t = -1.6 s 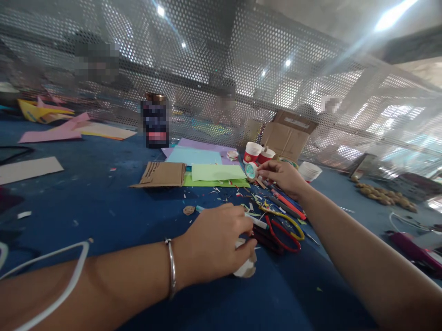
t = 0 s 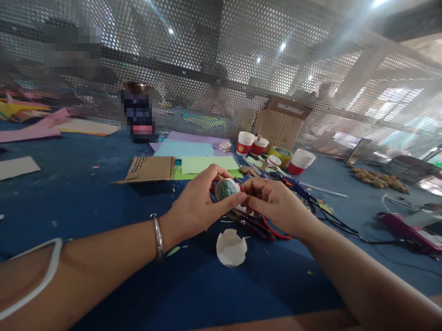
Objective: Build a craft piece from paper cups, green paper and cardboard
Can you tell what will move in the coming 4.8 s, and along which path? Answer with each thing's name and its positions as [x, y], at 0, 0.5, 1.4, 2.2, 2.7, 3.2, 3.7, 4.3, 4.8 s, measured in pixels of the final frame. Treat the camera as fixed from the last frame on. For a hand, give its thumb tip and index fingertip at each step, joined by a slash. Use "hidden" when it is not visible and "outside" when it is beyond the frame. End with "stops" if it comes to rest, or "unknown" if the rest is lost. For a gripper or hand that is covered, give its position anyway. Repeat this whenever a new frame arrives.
white notched paper cup base: [231, 248] [231, 248] [231, 248] [231, 248] [231, 248] [227, 225] [225, 224] [220, 235] [213, 240]
paper cup base with teal pattern: [227, 190] [228, 198] [226, 186] [229, 204] [242, 189] [236, 198] [238, 207] [244, 220] [248, 234]
left hand: [243, 197]/[230, 182] [238, 185]/[229, 188] [239, 192]/[229, 179] [249, 203]/[234, 186] [237, 220]/[222, 222] [217, 214]/[214, 219] [227, 206]/[219, 211] [224, 217]/[227, 216] [221, 211]/[228, 216]
right hand: [239, 197]/[238, 200] [241, 199]/[238, 203] [250, 197]/[249, 200] [235, 218]/[226, 191] [242, 201]/[244, 180] [241, 201]/[239, 189] [236, 211]/[233, 194] [240, 207]/[233, 199] [241, 215]/[231, 211]

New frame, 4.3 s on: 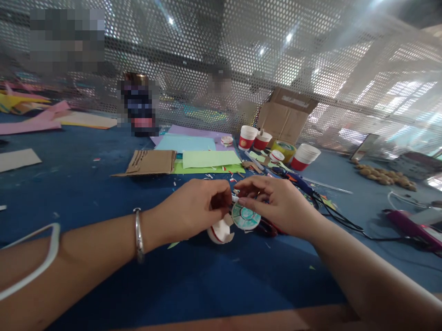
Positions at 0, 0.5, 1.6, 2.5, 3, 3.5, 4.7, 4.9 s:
white notched paper cup base: [220, 229] [213, 233] stops
paper cup base with teal pattern: [245, 214] [249, 228] [254, 239] [254, 239] [254, 239] [254, 239] [254, 239] [254, 243]
light green paper sheet: [211, 159] [211, 159] [211, 159] [211, 159] [208, 157] [211, 165] [188, 164] [182, 153]
left hand: [225, 210]/[228, 210] [222, 205]/[229, 210] [225, 187]/[229, 185] [160, 83]/[164, 80] [211, 149]/[210, 144] [211, 158]/[208, 152] [194, 160]/[194, 153] [216, 209]/[208, 202]
right hand: [242, 201]/[234, 193] [242, 209]/[232, 205] [255, 187]/[250, 188] [262, 196]/[264, 202] [261, 194]/[263, 201] [264, 191]/[265, 199] [244, 215]/[247, 219] [242, 234]/[246, 226]

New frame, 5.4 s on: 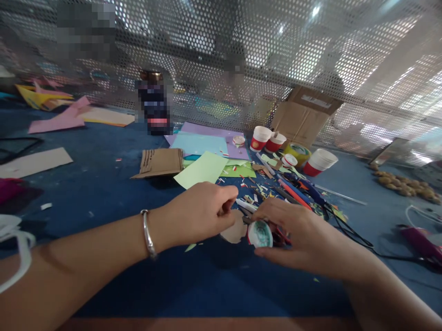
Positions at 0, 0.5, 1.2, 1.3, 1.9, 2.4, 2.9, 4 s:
white notched paper cup base: [233, 227] [238, 214] [246, 206] [244, 207] [247, 214] [246, 217] [248, 218] [246, 216]
paper cup base with teal pattern: [260, 235] [257, 216] [263, 210] [263, 210] [264, 214] [262, 215] [259, 218] [256, 219]
left hand: [226, 213]/[226, 215] [238, 205]/[232, 204] [254, 215]/[257, 193] [253, 217]/[253, 194] [258, 216]/[257, 205] [257, 219]/[258, 211] [256, 226]/[251, 204] [260, 230]/[253, 208]
right hand: [261, 251]/[254, 229] [258, 230]/[253, 206] [265, 224]/[264, 196] [264, 225]/[265, 197] [264, 233]/[260, 200] [264, 234]/[259, 202] [261, 236]/[255, 203] [258, 235]/[251, 207]

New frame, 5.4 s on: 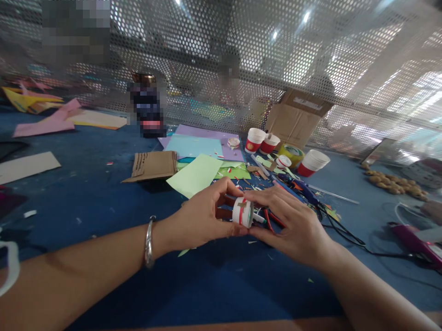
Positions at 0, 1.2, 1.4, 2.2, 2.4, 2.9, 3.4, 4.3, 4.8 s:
white notched paper cup base: [238, 211] [246, 202] [245, 196] [240, 198] [238, 202] [234, 211] [235, 202] [239, 198] [244, 196]
paper cup base with teal pattern: [247, 213] [250, 209] [246, 205] [241, 205] [239, 199] [235, 202] [241, 208] [248, 200] [252, 198]
left hand: [252, 234]/[242, 203] [252, 222]/[243, 206] [250, 216]/[238, 201] [251, 209]/[237, 199] [245, 197]/[243, 191] [239, 192]/[243, 201] [253, 207]/[243, 195] [250, 205]/[246, 186] [249, 203]/[248, 186]
right hand: [250, 226]/[244, 199] [258, 208]/[253, 197] [255, 211]/[253, 194] [254, 213]/[252, 195] [255, 212]/[252, 194] [249, 218]/[247, 195] [244, 225]/[245, 196] [255, 218]/[254, 208] [259, 214]/[259, 218]

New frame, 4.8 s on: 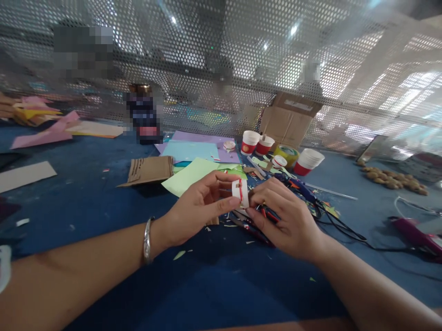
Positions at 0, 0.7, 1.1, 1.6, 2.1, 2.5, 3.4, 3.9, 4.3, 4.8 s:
white notched paper cup base: [236, 192] [238, 200] [237, 206] [234, 207] [232, 198] [234, 201] [236, 198] [234, 200] [236, 202] [230, 194]
paper cup base with teal pattern: [244, 194] [246, 200] [244, 205] [242, 206] [241, 197] [242, 201] [239, 204] [239, 205] [242, 209] [245, 206]
left hand: [241, 199]/[240, 182] [244, 208]/[243, 186] [241, 206]/[244, 190] [238, 202]/[243, 191] [240, 210]/[237, 186] [241, 219]/[242, 187] [240, 228]/[250, 189] [243, 210]/[251, 188] [241, 208]/[248, 191] [233, 202]/[238, 180]
right hand: [252, 210]/[252, 214] [254, 217]/[251, 222] [252, 220]/[248, 228] [248, 222]/[244, 228] [247, 216]/[246, 215] [247, 220]/[245, 226] [256, 200]/[253, 198] [256, 203]/[251, 202] [258, 202]/[251, 202] [263, 203]/[262, 204]

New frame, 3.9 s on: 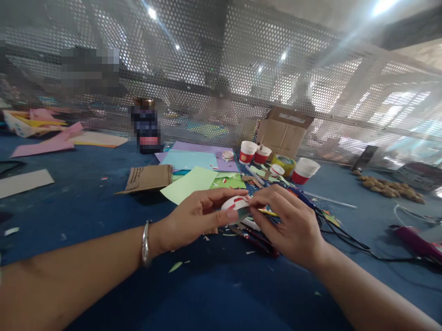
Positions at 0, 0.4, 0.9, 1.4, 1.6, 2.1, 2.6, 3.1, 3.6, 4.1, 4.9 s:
white notched paper cup base: [233, 203] [235, 205] [230, 197] [226, 197] [224, 196] [218, 212] [213, 218] [207, 223] [207, 223] [207, 223] hidden
paper cup base with teal pattern: [239, 211] [241, 214] [244, 212] [234, 233] [233, 231] [234, 221] [228, 221] [214, 204] [216, 201] [214, 188] [218, 210]
small metal snips: hidden hidden [251, 237] [251, 237] [251, 237] [251, 237] [251, 237] [247, 230] [248, 219] [254, 201] [236, 220]
left hand: [242, 215]/[250, 194] [241, 213]/[248, 196] [233, 206]/[237, 186] [235, 211]/[235, 187] [231, 200]/[232, 185] [236, 229]/[238, 209] [235, 225]/[234, 220] [222, 203]/[217, 205] [233, 204]/[218, 200] [221, 194]/[221, 185] [220, 205]/[231, 207]
right hand: [255, 209]/[251, 207] [257, 207]/[251, 207] [263, 209]/[261, 209] [251, 225]/[248, 226] [250, 224]/[249, 226] [245, 220]/[247, 217] [259, 198]/[260, 194] [253, 233]/[258, 234] [258, 226]/[263, 228] [257, 206]/[260, 207] [244, 218]/[248, 244]

